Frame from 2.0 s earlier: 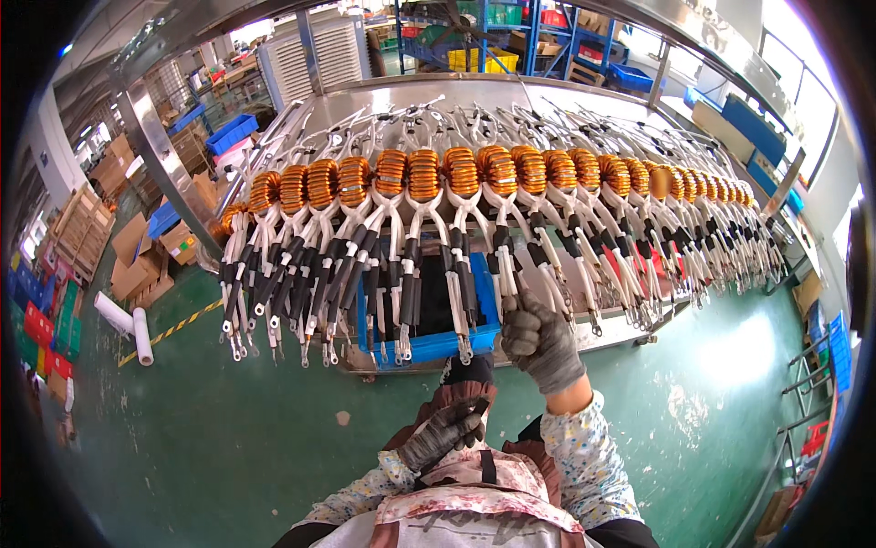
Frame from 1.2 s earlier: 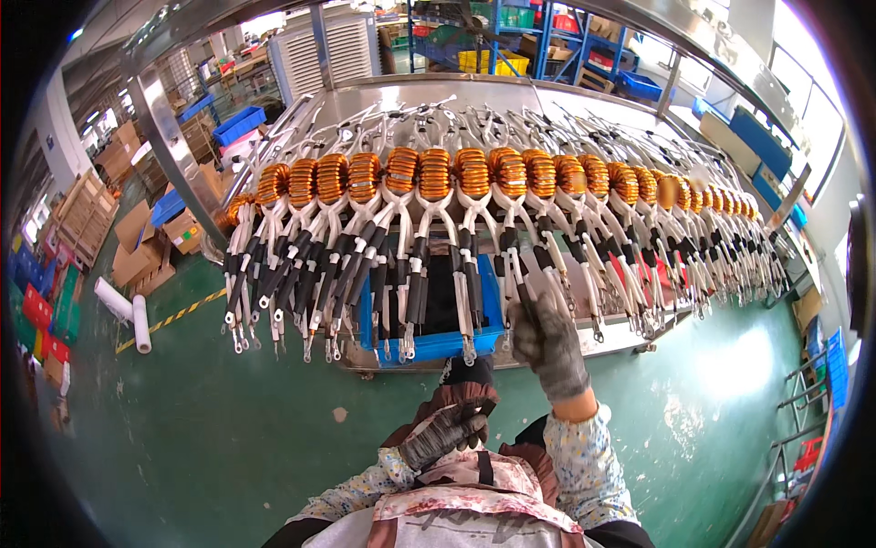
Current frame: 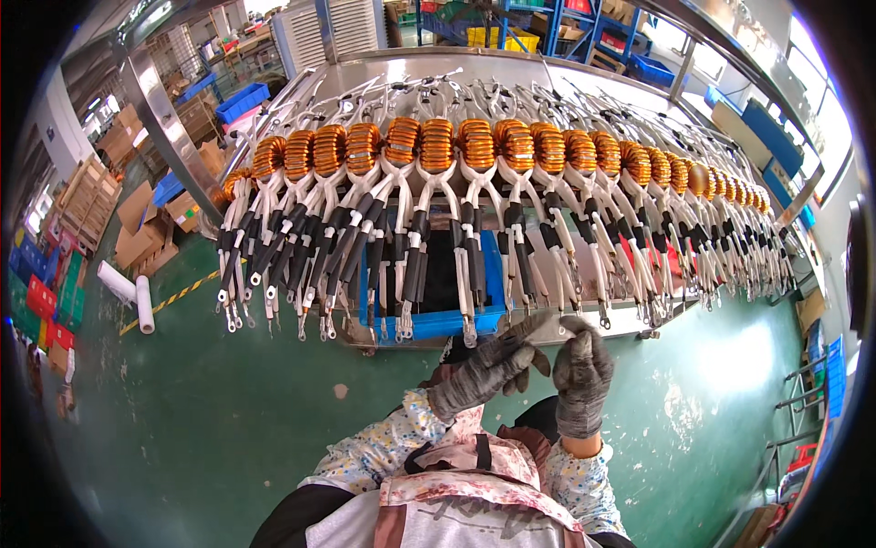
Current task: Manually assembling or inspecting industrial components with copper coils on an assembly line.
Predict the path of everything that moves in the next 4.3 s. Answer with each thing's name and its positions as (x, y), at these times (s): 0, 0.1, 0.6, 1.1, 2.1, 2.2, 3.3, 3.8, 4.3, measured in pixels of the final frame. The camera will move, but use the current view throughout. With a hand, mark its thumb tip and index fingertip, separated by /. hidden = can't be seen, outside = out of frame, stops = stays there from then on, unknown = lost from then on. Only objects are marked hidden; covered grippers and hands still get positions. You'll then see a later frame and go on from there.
black sleeve: (550, 321) (529, 321) (515, 310) (515, 313) (509, 308) (510, 304) (529, 267) (508, 266) (506, 272)
left hand: (525, 350)/(539, 323) (528, 343)/(536, 308) (512, 335)/(524, 304) (518, 341)/(531, 309) (523, 331)/(534, 301) (523, 331)/(534, 302) (501, 345)/(514, 328) (490, 339)/(492, 337) (506, 355)/(515, 344)
right hand: (590, 334)/(562, 323) (576, 337)/(543, 325) (523, 324)/(510, 321) (531, 322)/(510, 327) (508, 321)/(503, 312) (504, 313)/(498, 303) (550, 275)/(539, 285) (534, 264)/(521, 279) (530, 268)/(512, 278)

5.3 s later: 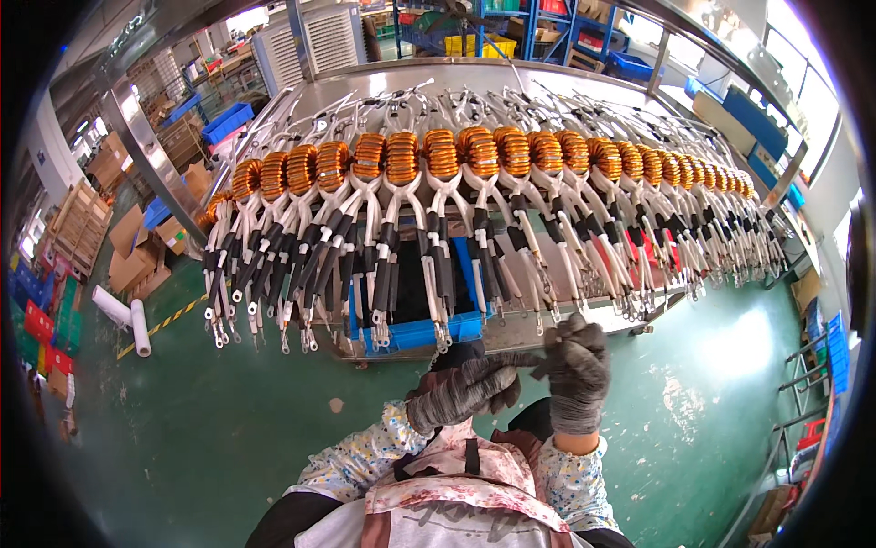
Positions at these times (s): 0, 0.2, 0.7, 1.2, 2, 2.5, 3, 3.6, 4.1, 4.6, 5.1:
black sleeve: (534, 359) (572, 323) (587, 292) (545, 306) (547, 287) (539, 284) (531, 275) hidden hidden hidden hidden
black sleeve: hidden hidden hidden hidden hidden hidden hidden (494, 385) (556, 303) (539, 314) (533, 279)
left hand: (512, 370)/(535, 361) (559, 337)/(577, 326) (516, 316)/(528, 291) (532, 359)/(537, 314) (451, 400)/(470, 394) (463, 404)/(477, 404) (475, 407)/(492, 398) (501, 399)/(515, 393) (473, 411)/(487, 401) (448, 411)/(476, 402) (464, 413)/(484, 421)
right hand: (565, 354)/(566, 349) (596, 339)/(580, 341) (596, 295)/(582, 289) (548, 312)/(538, 300) (550, 286)/(537, 284) (551, 283)/(538, 294) (549, 277)/(533, 290) (509, 380)/(501, 369) (560, 304)/(542, 295) (558, 310)/(535, 319) (552, 271)/(529, 279)

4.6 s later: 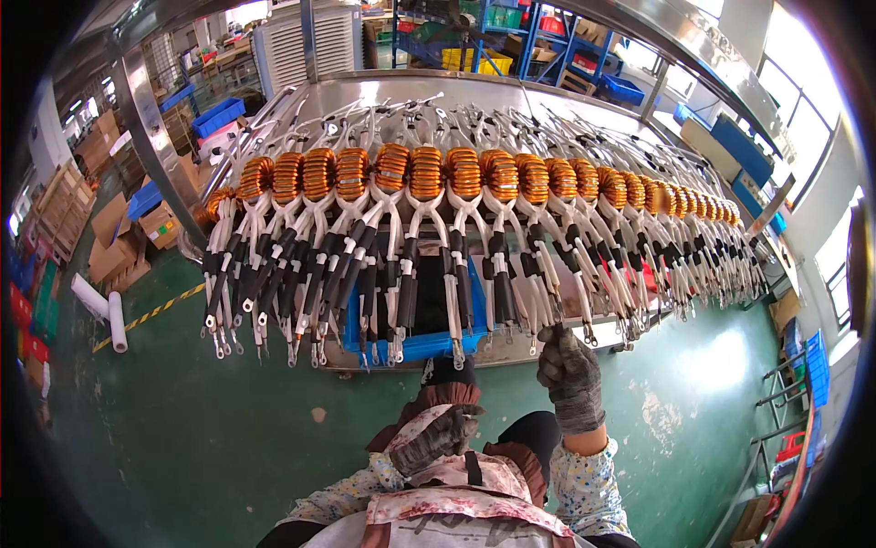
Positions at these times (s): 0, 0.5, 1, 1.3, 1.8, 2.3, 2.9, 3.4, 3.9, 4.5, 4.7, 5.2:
black sleeve: (550, 333) (542, 299) (552, 299) (552, 299) (555, 300) hidden hidden hidden hidden hidden hidden hidden
black sleeve: hidden hidden hidden hidden hidden (472, 398) (538, 324) (549, 322) (553, 309) (553, 290) (551, 283) (545, 279)
left hand: (453, 426)/(479, 417) (468, 428)/(487, 435) (463, 429)/(479, 433) (462, 430)/(480, 433) (468, 432)/(485, 432) (484, 412)/(495, 409) (421, 356)/(416, 334) (425, 341)/(418, 350) (474, 329)/(470, 339) (434, 326)/(436, 338) (443, 310)/(445, 324) (426, 319)/(431, 335)
right hand: (569, 330)/(545, 337) (561, 292)/(538, 299) (557, 297)/(541, 295) (568, 292)/(544, 292) (564, 290)/(551, 305) (490, 400)/(486, 390) (554, 327)/(536, 323) (573, 322)/(547, 327) (566, 306)/(554, 306) (572, 282)/(554, 292) (571, 285)/(557, 298) (561, 276)/(545, 286)

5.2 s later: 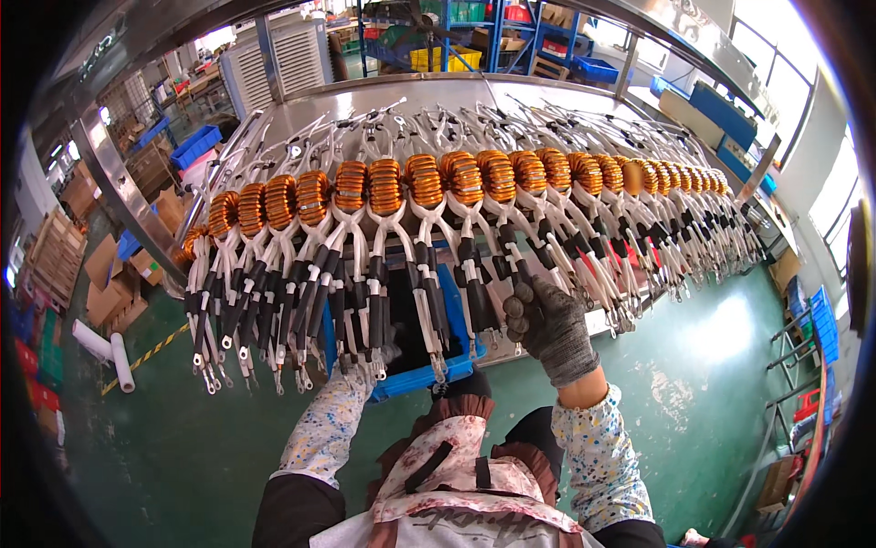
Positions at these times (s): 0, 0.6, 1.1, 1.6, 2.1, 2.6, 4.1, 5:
bunch of black sleeves: hidden hidden hidden hidden (463, 388) (461, 392) (463, 389) (463, 419)
left hand: (416, 329)/(423, 344) (387, 323)/(395, 340) (364, 346)/(372, 363) (361, 321)/(370, 338) (464, 393)/(477, 406) (463, 388)/(479, 401) (464, 388)/(478, 393) (487, 423)/(505, 412)
right hand: (542, 274)/(526, 287) (541, 338)/(548, 315) (525, 310)/(539, 284) (534, 333)/(552, 309) (493, 406)/(499, 392) (513, 423)/(507, 419) (485, 419)/(494, 420) (496, 417)/(496, 409)

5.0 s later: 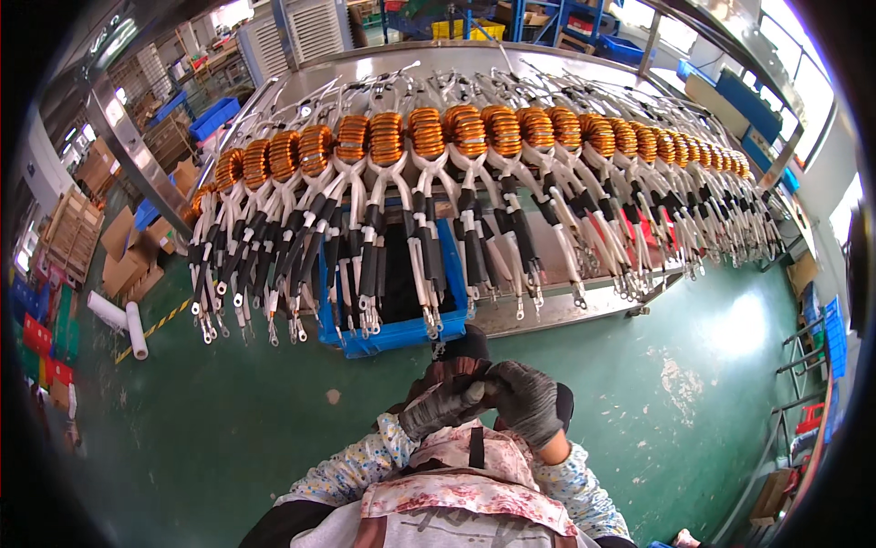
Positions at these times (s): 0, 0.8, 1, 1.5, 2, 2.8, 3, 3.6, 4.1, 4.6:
bunch of black sleeves: (458, 384) (454, 393) (454, 395) (457, 399) (553, 306) (496, 304) (505, 310) (513, 318) (486, 358) (497, 384)
black sleeve: hidden hidden hidden (587, 297) (600, 288) (541, 259) (553, 271) (552, 243) stops
left hand: (482, 389)/(504, 380) (472, 398)/(480, 395) (468, 400)/(478, 397) (465, 407)/(475, 408) (566, 325)/(575, 306) (511, 316)/(515, 315) (518, 320)/(523, 304) (525, 330)/(533, 308) (502, 380)/(509, 370) (504, 399)/(520, 381)
right hand: (493, 384)/(494, 375) (555, 292)/(562, 285) (495, 310)/(504, 303) (583, 302)/(570, 298) (605, 294)/(588, 289) (547, 262)/(529, 265) (547, 265)/(534, 271) (570, 244)/(549, 255) (571, 262)/(552, 274) (591, 311)/(582, 299)

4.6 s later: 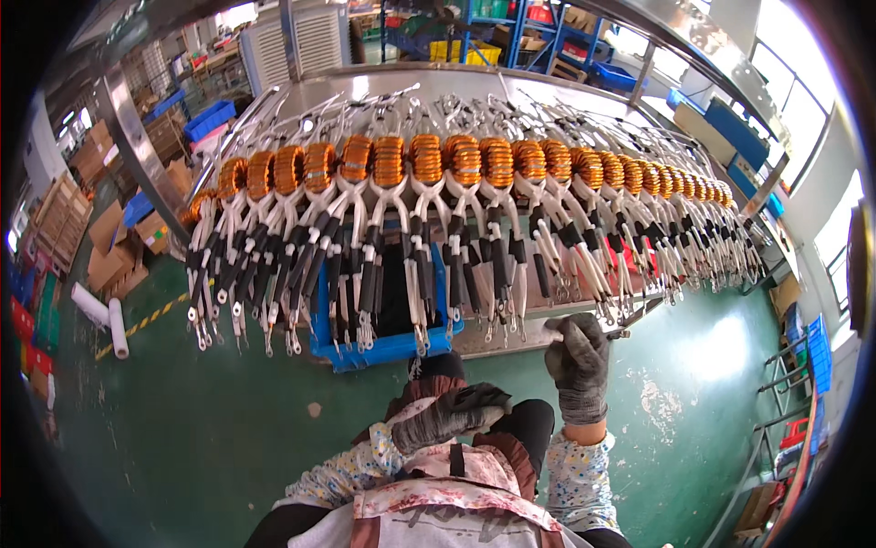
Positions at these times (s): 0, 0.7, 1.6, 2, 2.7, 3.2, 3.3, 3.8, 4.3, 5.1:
bunch of black sleeves: (482, 400) (455, 398) (462, 407) (462, 409) (457, 388) (485, 373) (518, 354) (531, 320) (530, 320) (523, 320)
black sleeve: (554, 325) (561, 285) (564, 274) (552, 270) (551, 269) (548, 265) (548, 265) hidden hidden hidden
black sleeve: hidden hidden hidden hidden hidden (540, 380) (575, 338) (562, 301) (551, 275) (551, 276)
left hand: (489, 415)/(503, 398) (469, 411)/(479, 404) (468, 427)/(483, 408) (465, 422)/(480, 406) (470, 400)/(475, 400) (499, 401)/(514, 388) (531, 375)/(546, 350) (534, 335)/(547, 297) (531, 334)/(545, 300) (531, 334)/(541, 314)
right hand: (573, 333)/(564, 322) (574, 283)/(553, 284) (558, 285)/(567, 271) (564, 264)/(547, 272) (564, 273)/(554, 293) (558, 358)/(561, 347) (596, 336)/(591, 328) (578, 302)/(566, 299) (564, 264)/(546, 278) (565, 266)/(549, 279)

